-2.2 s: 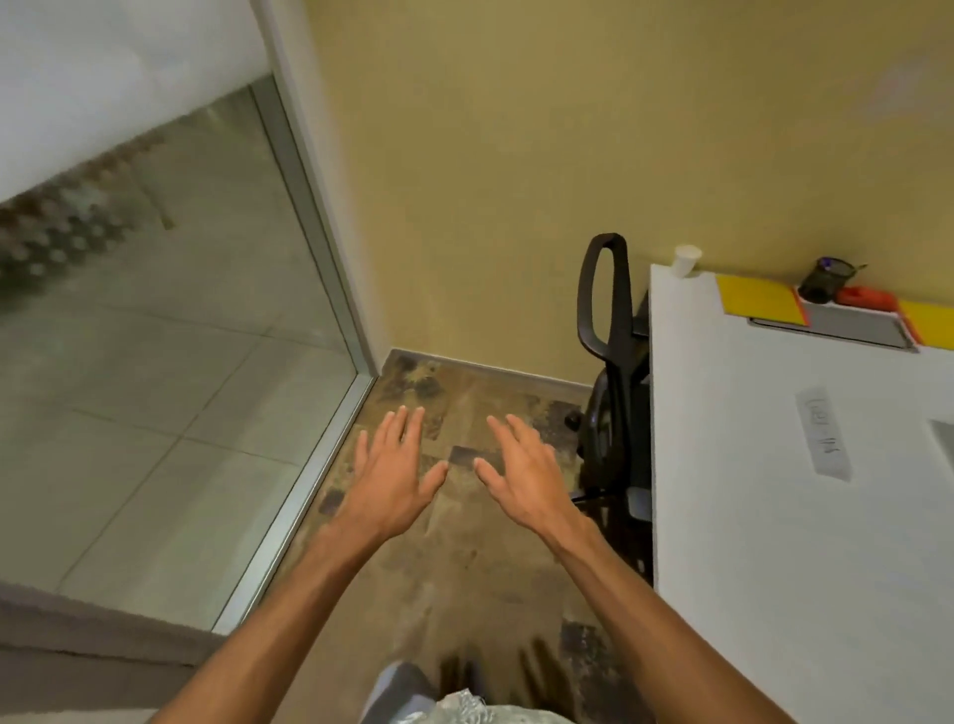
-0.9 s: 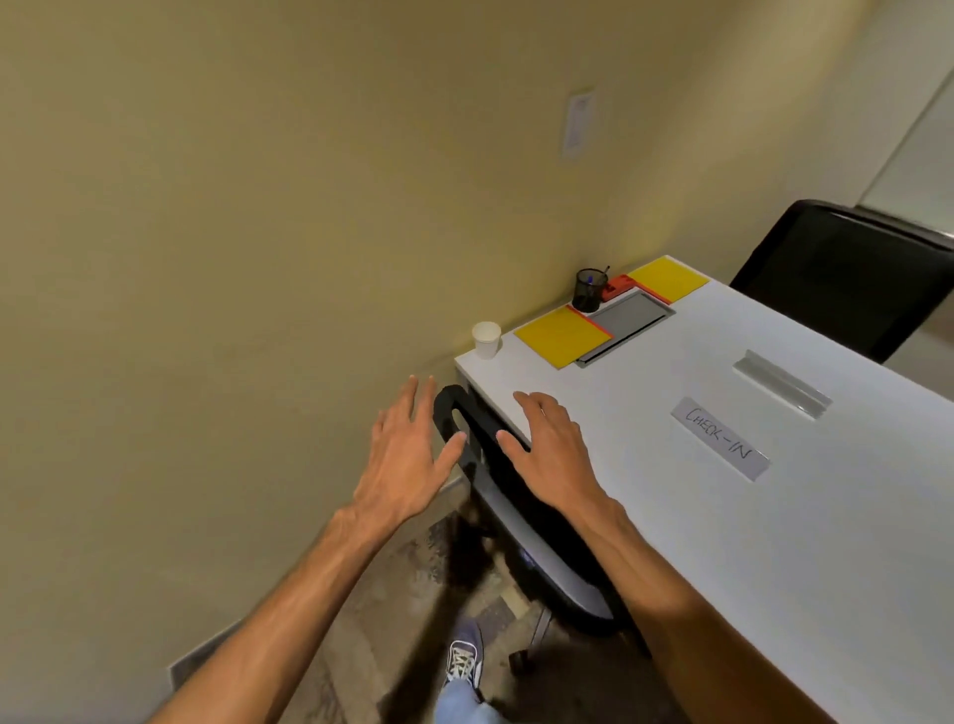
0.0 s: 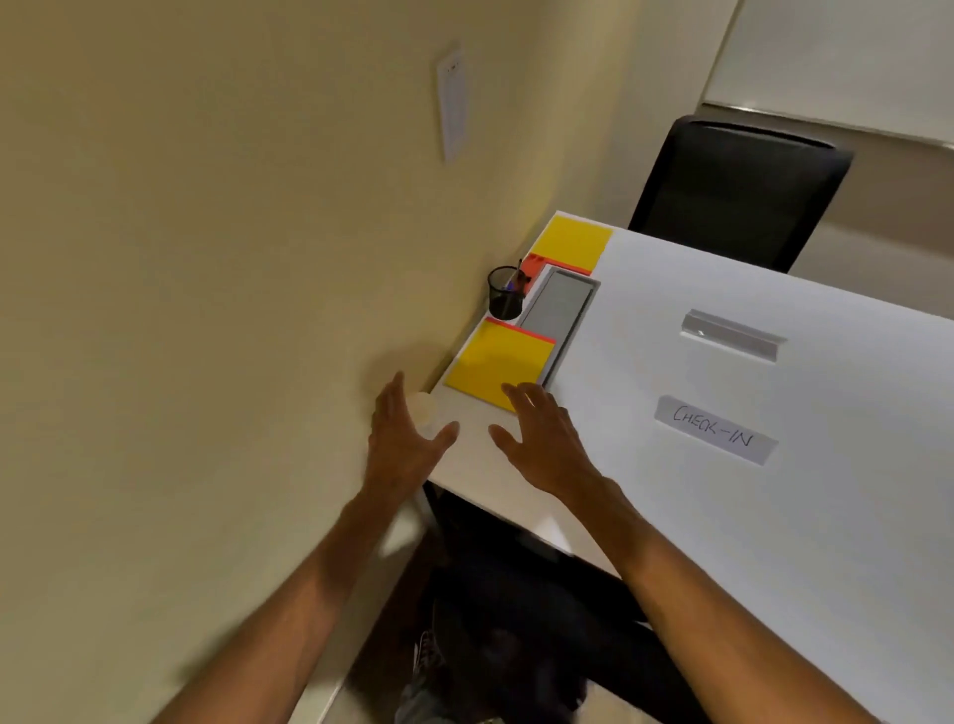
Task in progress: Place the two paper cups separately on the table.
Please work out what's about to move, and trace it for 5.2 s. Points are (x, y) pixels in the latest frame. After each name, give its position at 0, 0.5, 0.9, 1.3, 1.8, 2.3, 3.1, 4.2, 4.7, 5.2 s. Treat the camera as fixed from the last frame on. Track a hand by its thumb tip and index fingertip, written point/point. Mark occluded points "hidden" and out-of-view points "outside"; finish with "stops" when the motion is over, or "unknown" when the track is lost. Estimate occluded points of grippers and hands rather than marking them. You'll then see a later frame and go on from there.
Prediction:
white paper cup: (420, 406) (420, 406) (420, 409) (429, 404) (531, 412) (606, 441) (891, 650) (896, 501) (849, 470) (825, 470)
white paper cup: hidden hidden hidden hidden (542, 443) (609, 491) outside outside (859, 473) (832, 459)
left hand: (458, 423)/(397, 372) (447, 428)/(394, 405) (445, 410)/(401, 405) (451, 405)/(413, 395) (541, 433)/(528, 391) (616, 452)/(603, 415) outside/(917, 636) outside/(897, 476) (903, 486)/(852, 451) (879, 478)/(820, 451)
right hand: (492, 424)/(506, 383) (465, 441)/(481, 417) (477, 454)/(494, 433) (488, 448)/(503, 429) (505, 434)/(542, 397) (576, 485)/(623, 459) outside outside (846, 489)/(869, 463) (817, 474)/(841, 446)

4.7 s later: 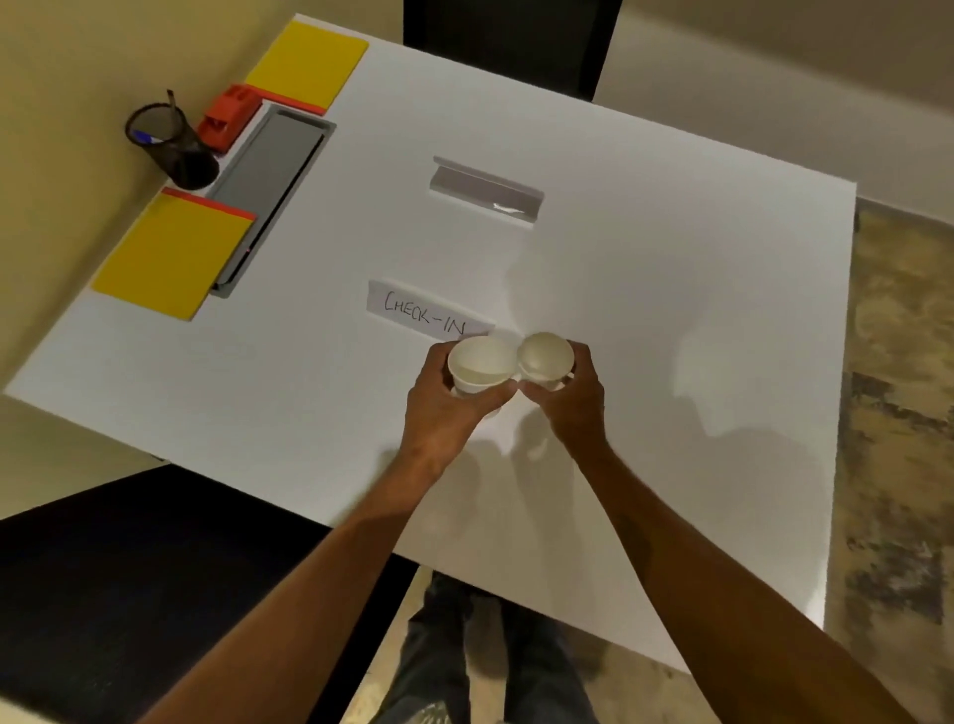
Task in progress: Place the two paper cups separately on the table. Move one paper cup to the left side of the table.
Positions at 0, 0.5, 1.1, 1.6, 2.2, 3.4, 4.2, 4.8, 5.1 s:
white paper cup: (483, 367) (487, 360) (489, 360) (658, 419) outside outside outside outside outside
left hand: (515, 386)/(475, 345) (519, 373)/(473, 343) (521, 380)/(481, 343) (687, 451)/(651, 388) outside outside outside outside outside
right hand: (518, 383)/(554, 347) (511, 364)/(546, 327) (550, 370)/(601, 323) (608, 467)/(669, 396) outside outside outside outside outside

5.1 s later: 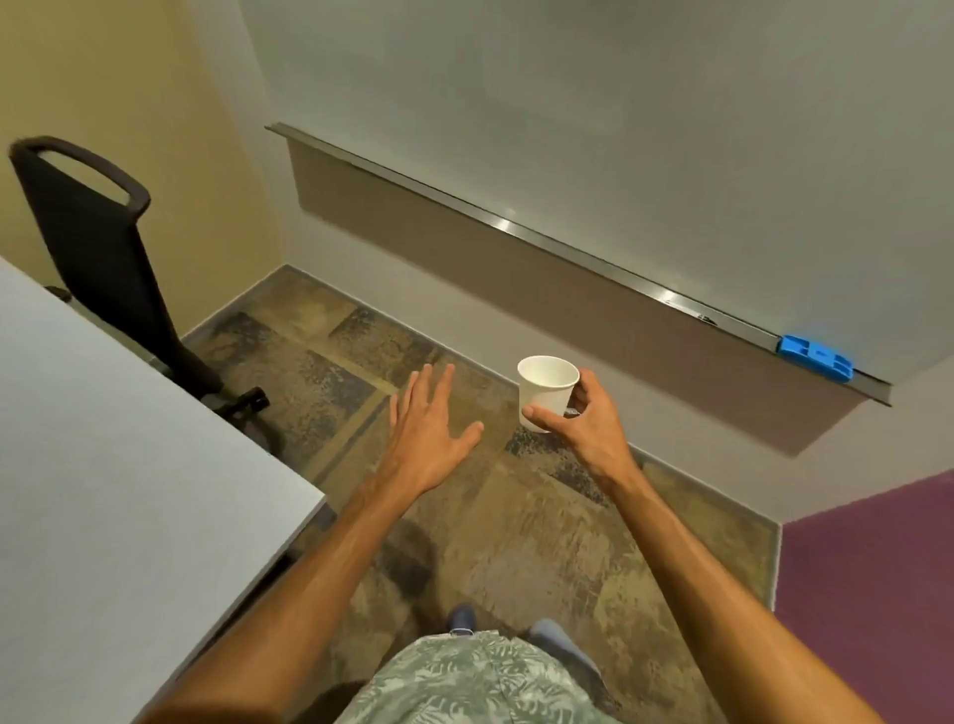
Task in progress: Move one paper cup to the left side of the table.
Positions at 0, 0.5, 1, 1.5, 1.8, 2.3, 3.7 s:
white paper cup: (547, 390) (424, 267) (313, 225) (121, 245) (26, 287) outside outside
left hand: (478, 418)/(443, 360) (395, 309)/(345, 276) (307, 261)/(246, 254) (162, 260)/(85, 255) (78, 293)/outside outside outside
right hand: (525, 411)/(553, 373) (415, 293)/(422, 262) (315, 249)/(308, 220) (136, 264)/(112, 244) (53, 301)/(20, 293) (4, 350)/outside (10, 388)/outside

